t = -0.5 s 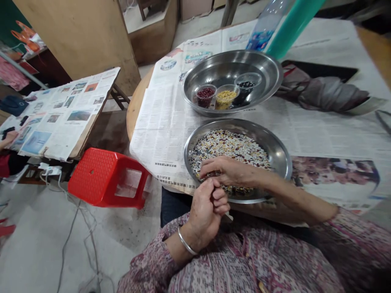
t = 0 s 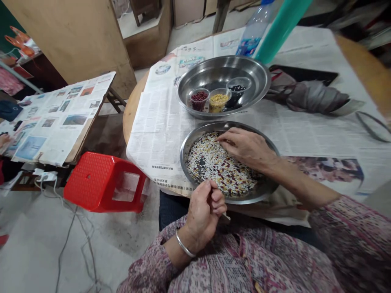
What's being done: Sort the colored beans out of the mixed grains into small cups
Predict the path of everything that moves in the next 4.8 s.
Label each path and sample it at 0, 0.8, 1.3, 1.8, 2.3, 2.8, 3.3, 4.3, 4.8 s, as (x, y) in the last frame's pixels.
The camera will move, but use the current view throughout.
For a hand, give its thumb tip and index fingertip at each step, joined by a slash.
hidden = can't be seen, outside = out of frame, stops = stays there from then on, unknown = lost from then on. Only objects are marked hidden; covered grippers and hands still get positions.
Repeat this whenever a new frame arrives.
handful of red beans: hidden (216, 193) (214, 185) (207, 168) (208, 166) (204, 165) (205, 162) (205, 163) (208, 164)
left hand: (215, 179)/(214, 188) (215, 177)/(217, 183) (207, 171)/(220, 170) (208, 159)/(210, 152) (203, 152)/(215, 150) (200, 153)/(207, 156) (200, 152)/(207, 153) (199, 152)/(205, 154) (204, 152)/(212, 150)
right hand: (220, 142)/(214, 143) (205, 153)/(204, 158) (223, 167)/(222, 169) (228, 164)/(223, 166) (232, 157)/(229, 160) (229, 156)/(223, 156) (229, 155)/(225, 158) (222, 162)/(217, 164) (228, 149)/(220, 149)

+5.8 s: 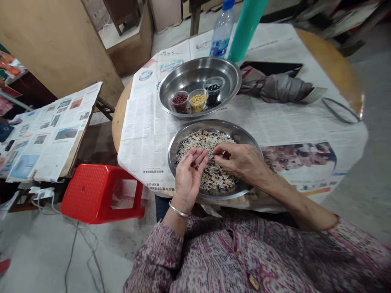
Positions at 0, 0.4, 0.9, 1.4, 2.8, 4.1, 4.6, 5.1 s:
left hand: (193, 154)/(196, 150) (191, 153)/(196, 149) (198, 158)/(196, 148) (189, 156)/(190, 150) (188, 153)/(198, 151) (185, 154)/(198, 150) stops
right hand: (217, 156)/(214, 157) (211, 156)/(205, 159) (214, 158)/(212, 161) (207, 171)/(203, 173) (194, 161)/(191, 159) (202, 154)/(197, 151) (208, 156)/(202, 151) (203, 101)/(200, 100)

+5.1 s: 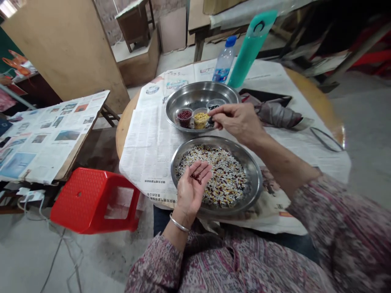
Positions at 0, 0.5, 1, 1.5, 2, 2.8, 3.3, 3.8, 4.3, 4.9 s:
left hand: (187, 166)/(201, 163) (187, 166)/(194, 170) (196, 169)/(194, 166) (190, 165)/(194, 167) (190, 165)/(194, 168) (191, 165)/(194, 167) (199, 166)/(206, 164) (191, 165)/(199, 160) stops
right hand: (209, 119)/(206, 117) (218, 150)/(215, 151) (224, 178)/(222, 182) (224, 171)/(220, 174) (217, 173)/(213, 175) (218, 171)/(213, 172) (221, 161)/(214, 162) (219, 181)/(211, 182) (224, 169)/(218, 170) (227, 168)/(221, 169)

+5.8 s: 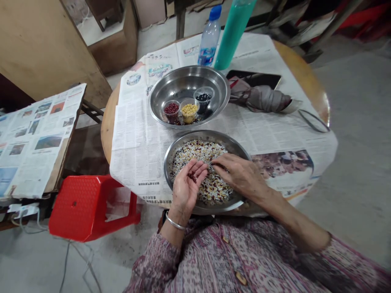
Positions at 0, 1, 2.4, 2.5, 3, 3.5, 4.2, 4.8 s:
left hand: (190, 164)/(196, 161) (189, 164)/(196, 160) (191, 164)/(197, 162) (189, 164)/(195, 161) (186, 164)/(191, 160) (186, 164)/(192, 161) (186, 163)/(190, 166) (190, 165)/(190, 167)
right hand: (215, 165)/(210, 166) (220, 160)/(215, 160) (209, 160)/(203, 157) (205, 161)/(199, 161) (208, 164)/(200, 162) (206, 165)/(202, 160) (200, 115)/(197, 113) (221, 151)/(214, 150)

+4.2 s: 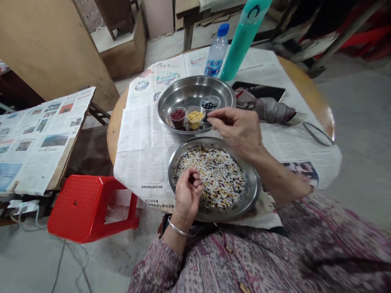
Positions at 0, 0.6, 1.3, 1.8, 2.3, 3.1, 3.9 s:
handful of red beans: (191, 179) (192, 182) (194, 184) (197, 183) stops
left hand: (192, 168)/(195, 171) (195, 170)/(196, 172) (197, 171)/(196, 171) (196, 171)/(199, 169) (197, 169)/(204, 167) stops
right hand: (208, 121)/(205, 119) (226, 157)/(219, 156) (220, 160)/(215, 161) (218, 168)/(211, 165) (215, 157)/(208, 156) (212, 156)/(207, 156) (204, 167)/(203, 169)

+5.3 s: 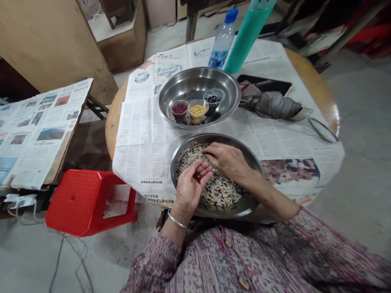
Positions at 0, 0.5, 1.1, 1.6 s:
right hand: (207, 152)/(201, 153) (214, 156)/(213, 156) (203, 176)/(200, 180) (201, 176)/(200, 178)

